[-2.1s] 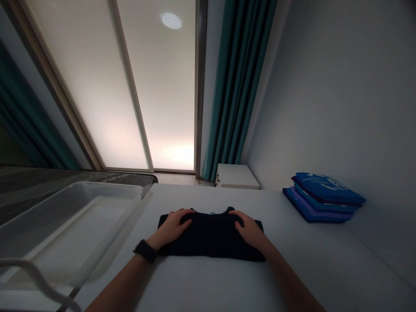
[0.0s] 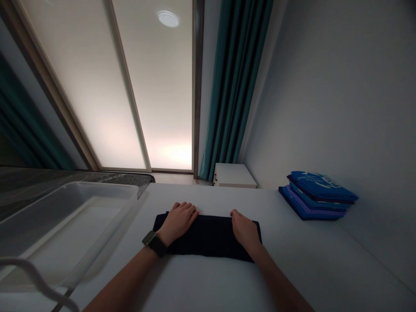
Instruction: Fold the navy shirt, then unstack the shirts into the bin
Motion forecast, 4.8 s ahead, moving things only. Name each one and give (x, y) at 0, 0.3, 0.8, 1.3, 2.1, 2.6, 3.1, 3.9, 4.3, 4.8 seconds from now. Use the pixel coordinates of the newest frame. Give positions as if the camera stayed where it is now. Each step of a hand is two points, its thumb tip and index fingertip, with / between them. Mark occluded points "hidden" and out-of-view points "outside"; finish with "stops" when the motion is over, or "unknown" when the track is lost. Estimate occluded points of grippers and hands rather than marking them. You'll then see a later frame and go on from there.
left hand: (198, 211)/(194, 216) (201, 214)/(195, 220) (190, 208)/(186, 215) (190, 208)/(186, 215) (207, 234)/(210, 216) (194, 238)/(200, 219) (198, 255)/(199, 229) (223, 255)/(221, 229) (211, 252)/(218, 234) (216, 260)/(220, 238)
right hand: (235, 216)/(231, 218) (235, 216)/(231, 218) (233, 214)/(232, 213) (212, 230)/(213, 215) (218, 228)/(219, 213) (227, 225)/(228, 211) (226, 212)/(221, 201) (214, 211)/(207, 200) (208, 209)/(205, 200) (203, 206)/(198, 198)

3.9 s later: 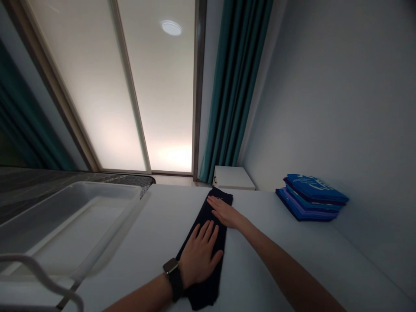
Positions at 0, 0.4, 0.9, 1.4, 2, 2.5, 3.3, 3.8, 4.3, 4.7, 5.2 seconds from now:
left hand: (222, 253)/(220, 228) (211, 249)/(218, 232) (216, 256)/(219, 237) (194, 208)/(198, 205) (202, 199)/(202, 204) (202, 200)/(204, 199) (198, 204)/(200, 201) (203, 222)/(207, 207) (205, 239)/(209, 216) (205, 248)/(210, 221) (196, 206)/(199, 197)
right hand: (214, 212)/(207, 200) (208, 209)/(205, 201) (203, 207)/(199, 199) (216, 223)/(213, 212) (207, 237)/(202, 225) (201, 249)/(197, 228) (212, 232)/(209, 217) (209, 238)/(212, 218) (210, 231)/(212, 214) (214, 263)/(215, 231) (211, 251)/(213, 225)

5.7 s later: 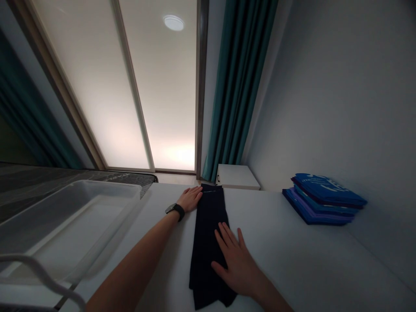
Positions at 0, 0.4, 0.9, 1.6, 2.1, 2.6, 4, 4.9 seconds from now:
left hand: (202, 194)/(204, 189) (198, 192)/(200, 191) (202, 193)/(202, 197) (201, 192)/(201, 196) (205, 191)/(203, 196) (205, 192)/(204, 193) (201, 217)/(205, 202) (196, 265)/(208, 241)
right hand: (212, 263)/(214, 231) (212, 263)/(214, 231) (212, 261)/(210, 236) (206, 253)/(199, 251) (203, 254)/(197, 255) (196, 261)/(193, 262) (211, 236)/(205, 220) (222, 286)/(213, 262)

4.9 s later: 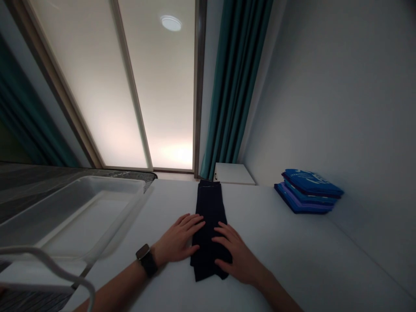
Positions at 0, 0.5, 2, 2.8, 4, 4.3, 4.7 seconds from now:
navy shirt: (211, 219) (211, 218) (211, 217) (208, 212) stops
left hand: (197, 246)/(207, 226) (207, 279)/(209, 272) (206, 236)/(204, 244) (199, 215)/(201, 213) (196, 214)/(199, 214) (197, 215)/(202, 214) (195, 213)/(198, 211)
right hand: (219, 262)/(212, 243) (227, 279)/(223, 276) (224, 229)/(219, 226) (216, 205)/(213, 206) (216, 211)/(216, 201) (220, 207)/(217, 205) (220, 205)/(217, 199)

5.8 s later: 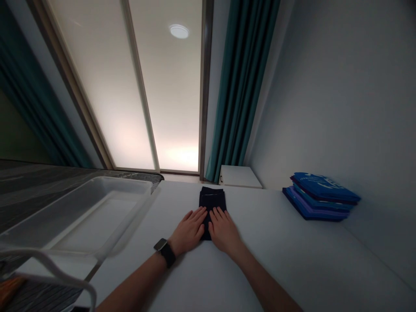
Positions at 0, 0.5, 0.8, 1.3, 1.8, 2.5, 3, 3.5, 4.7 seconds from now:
navy shirt: (213, 214) (213, 230) (214, 230) (214, 228) (215, 237) (215, 219) (228, 241) (225, 237) (223, 240)
left hand: (202, 225)/(209, 213) (200, 248)/(210, 229) (202, 250)/(211, 229) (199, 259)/(213, 238) (202, 272)/(210, 240) (207, 213)/(205, 211) (213, 227)/(217, 225) (213, 222)/(215, 226) (199, 232)/(212, 230)
right hand: (210, 222)/(210, 211) (209, 245)/(209, 228) (223, 270)/(213, 241) (224, 261)/(213, 239) (237, 264)/(224, 248) (227, 209)/(228, 200) (230, 216)/(228, 217) (219, 230)/(218, 214) (233, 223)/(230, 213)

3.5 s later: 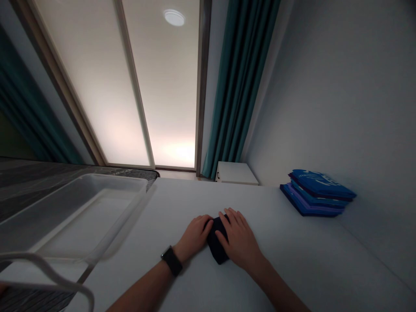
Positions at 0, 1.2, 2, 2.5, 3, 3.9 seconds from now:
navy shirt: (225, 237) (223, 239) (207, 232) (206, 232) (204, 232) (199, 235)
left hand: (212, 221)/(214, 225) (199, 232)/(212, 229) (222, 239)/(223, 214) (219, 235)/(222, 215) (192, 218)/(199, 202) (198, 222)/(210, 217)
right hand: (219, 229)/(218, 213) (232, 221)/(229, 211) (239, 216)/(229, 207) (231, 214)/(223, 206) (224, 222)/(221, 206) (211, 266)/(208, 241)

